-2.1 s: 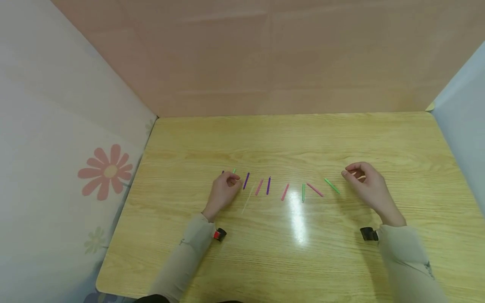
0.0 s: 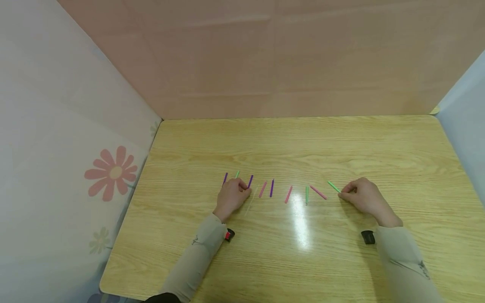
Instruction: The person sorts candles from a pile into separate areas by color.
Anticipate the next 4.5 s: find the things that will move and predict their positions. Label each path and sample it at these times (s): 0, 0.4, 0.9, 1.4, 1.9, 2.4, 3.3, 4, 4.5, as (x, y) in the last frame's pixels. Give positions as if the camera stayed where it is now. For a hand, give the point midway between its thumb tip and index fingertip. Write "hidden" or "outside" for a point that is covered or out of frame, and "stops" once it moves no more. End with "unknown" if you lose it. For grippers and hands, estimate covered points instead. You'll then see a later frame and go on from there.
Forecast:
green candle: (335, 188) (335, 189) (335, 189) (333, 180) (331, 174) (321, 166) (309, 149) (302, 144) (301, 143)
right hand: (348, 198) (347, 198) (348, 198) (345, 187) (340, 179) (330, 169) (317, 152) (312, 146) (311, 145)

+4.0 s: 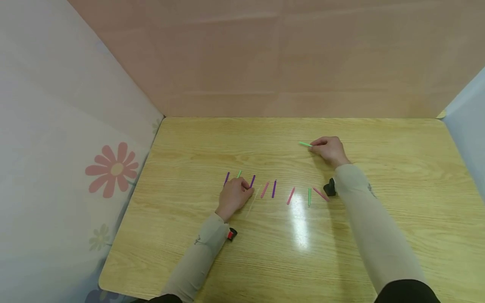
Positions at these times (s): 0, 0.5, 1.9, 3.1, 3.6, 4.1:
right hand: (316, 147) (315, 146) (315, 145) (320, 148) (321, 167) (318, 192)

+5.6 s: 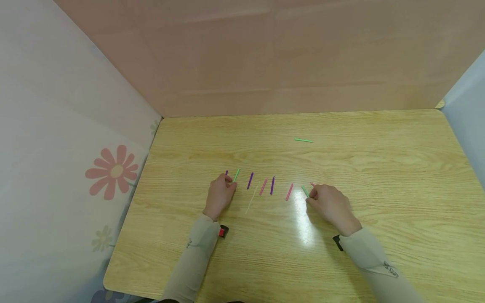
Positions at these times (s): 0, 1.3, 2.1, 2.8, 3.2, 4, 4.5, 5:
green candle: (236, 175) (238, 176) (238, 176) (239, 177) (239, 176) (252, 168) (260, 161) (271, 155)
left hand: (237, 184) (237, 184) (237, 185) (237, 186) (238, 186) (253, 177) (259, 170) (269, 163)

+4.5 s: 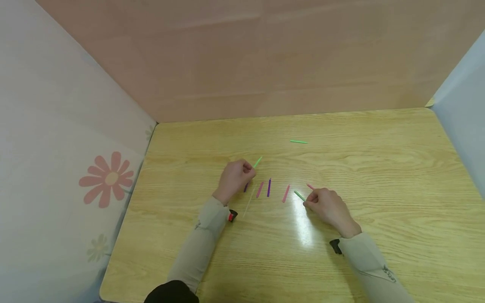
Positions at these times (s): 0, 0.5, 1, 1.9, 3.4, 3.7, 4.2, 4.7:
green candle: (257, 163) (267, 157) (271, 154) (280, 153) (289, 152) stops
left hand: (256, 172) (266, 165) (270, 162) (279, 161) (287, 159) stops

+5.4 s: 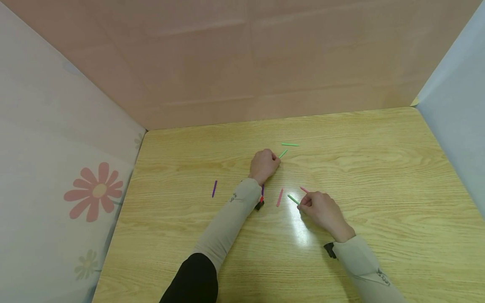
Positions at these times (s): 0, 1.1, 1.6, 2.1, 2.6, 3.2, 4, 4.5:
left hand: (281, 162) (280, 162) (272, 164) (262, 179) (258, 191) (257, 198) (256, 205) (257, 205)

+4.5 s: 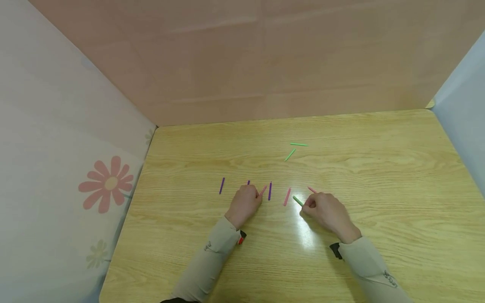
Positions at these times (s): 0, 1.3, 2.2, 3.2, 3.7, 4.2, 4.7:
green candle: (299, 202) (308, 181) (316, 166) (313, 158) (311, 155) stops
right hand: (310, 212) (319, 189) (327, 172) (324, 163) stops

